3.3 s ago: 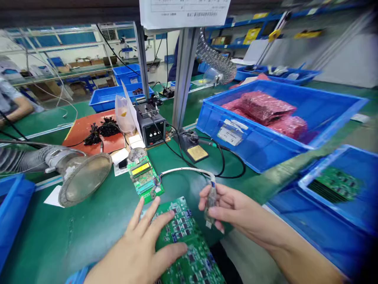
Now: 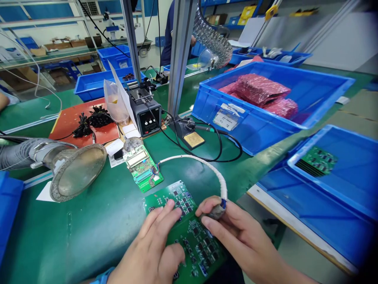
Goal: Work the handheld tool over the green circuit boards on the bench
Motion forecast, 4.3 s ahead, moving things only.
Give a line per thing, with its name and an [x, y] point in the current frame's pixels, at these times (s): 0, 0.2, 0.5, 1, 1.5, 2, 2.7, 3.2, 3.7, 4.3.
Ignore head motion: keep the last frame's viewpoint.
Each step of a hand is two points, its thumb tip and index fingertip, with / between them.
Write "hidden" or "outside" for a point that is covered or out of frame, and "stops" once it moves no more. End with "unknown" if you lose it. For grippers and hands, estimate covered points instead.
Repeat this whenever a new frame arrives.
handheld USB test plug on white cable: [216, 212] [216, 212] [216, 210] [215, 209] [215, 204] [191, 175] [191, 177] stops
left hand: [176, 247]/[176, 259] [169, 242]/[175, 258] [175, 244]/[181, 212] [187, 233]/[184, 219] [184, 234]/[184, 222] [182, 234]/[185, 225] [183, 231]/[182, 213] [188, 234]/[185, 227] [186, 233]/[179, 211] [188, 234]/[185, 223]
right hand: [205, 216]/[202, 217] [204, 214]/[200, 215] [202, 214]/[198, 210] [202, 215]/[199, 210] [202, 206]/[199, 203] [184, 179]/[180, 171] [180, 180]/[178, 178] stops

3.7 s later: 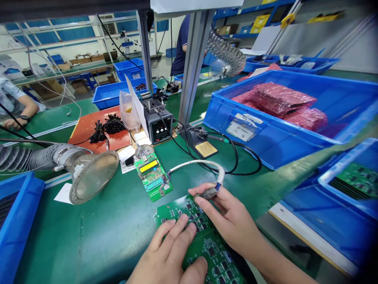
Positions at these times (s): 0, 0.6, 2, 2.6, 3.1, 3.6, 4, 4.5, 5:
green circuit board panel: [195, 245] [195, 245] [122, 254] stops
left hand: [205, 256]/[197, 230] [208, 259]/[203, 244] [119, 262]/[116, 229] outside/[201, 229] [196, 267]/[200, 231] outside/[197, 231] outside [197, 266]/[199, 230] outside/[199, 231]
right hand: [199, 196]/[195, 193] [199, 196]/[195, 193] [201, 192]/[195, 182] [200, 198]/[193, 189] [198, 198]/[195, 192] stops

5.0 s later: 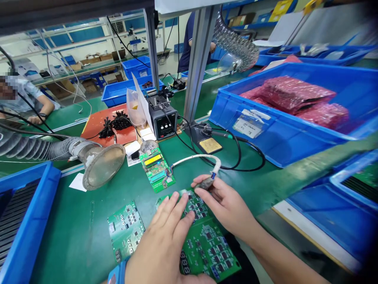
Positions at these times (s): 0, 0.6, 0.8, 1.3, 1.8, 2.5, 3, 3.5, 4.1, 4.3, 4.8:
handheld USB test plug on white cable: [206, 184] [233, 218] [232, 221] [233, 226] [234, 225] [234, 225] [236, 225] [237, 225] [216, 187] [211, 185] [210, 187]
green circuit board panel: [197, 235] [197, 235] [197, 235] [197, 235] [197, 235] [197, 235] [197, 235] [197, 235] [136, 233] [129, 236] [133, 236]
left hand: outside/[195, 215] [208, 277]/[198, 218] [206, 275]/[197, 217] [209, 272]/[198, 216] [193, 258]/[197, 216] [191, 264]/[196, 216] [193, 263]/[195, 214] [191, 261]/[194, 216] [134, 256]/[132, 210] [124, 261]/[122, 218] [133, 260]/[132, 215]
right hand: [197, 188]/[194, 184] [225, 223]/[217, 212] [221, 225]/[214, 215] [221, 225]/[215, 223] [224, 228]/[216, 225] [222, 228]/[216, 227] [223, 227]/[218, 225] [224, 227]/[219, 225] [207, 190]/[202, 183] [201, 189]/[196, 182] [202, 189]/[197, 183]

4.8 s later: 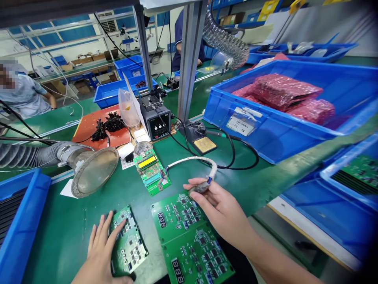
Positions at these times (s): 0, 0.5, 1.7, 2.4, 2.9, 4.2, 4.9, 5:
handheld USB test plug on white cable: [201, 188] [197, 189] [196, 188] [195, 188] [196, 188] [215, 223] stops
left hand: [127, 267]/[125, 221] [206, 280]/[193, 225] [194, 273]/[202, 264] [195, 266]/[188, 220] outside/[188, 214] [201, 283]/[187, 217] outside/[186, 215] outside/[186, 216]
right hand: [193, 190]/[188, 184] [190, 192]/[184, 187] [188, 192]/[184, 190] [187, 191]/[184, 190] [187, 191]/[183, 189] [208, 228]/[202, 226] stops

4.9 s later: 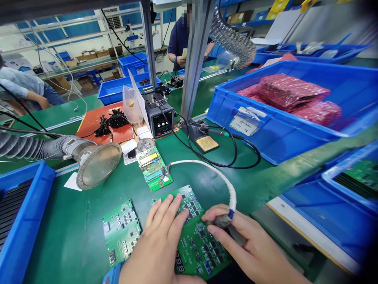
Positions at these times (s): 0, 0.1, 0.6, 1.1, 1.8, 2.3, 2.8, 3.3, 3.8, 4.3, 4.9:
handheld USB test plug on white cable: [222, 221] [223, 220] [222, 220] [222, 220] [222, 219] [214, 188] [200, 183] stops
green circuit board panel: [191, 234] [191, 234] [191, 234] [191, 234] [191, 234] [137, 234] [122, 238] stops
left hand: outside/[190, 212] outside/[190, 212] [189, 270]/[189, 213] outside/[188, 212] outside/[187, 212] [138, 263]/[131, 209] [147, 248]/[136, 208] [199, 269]/[192, 228] [191, 266]/[195, 234] [188, 264]/[183, 213] [195, 274]/[188, 213]
right hand: [213, 223]/[206, 222] [212, 224]/[206, 223] [212, 223]/[205, 221] [210, 222]/[204, 219] [211, 222]/[206, 220] [202, 188]/[199, 185] [191, 187]/[187, 183] [189, 185]/[186, 186] stops

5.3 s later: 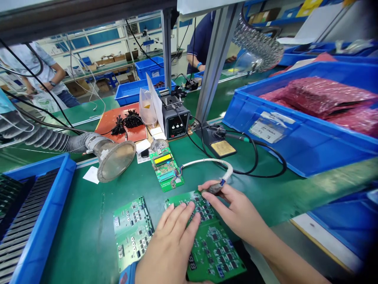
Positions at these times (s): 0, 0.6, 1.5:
handheld USB test plug on white cable: [215, 189] [219, 188] [239, 225]
left hand: outside/[202, 215] outside/[203, 216] [192, 245]/[201, 216]
right hand: [205, 191]/[200, 190] [210, 192]/[205, 188] [227, 229]/[219, 222]

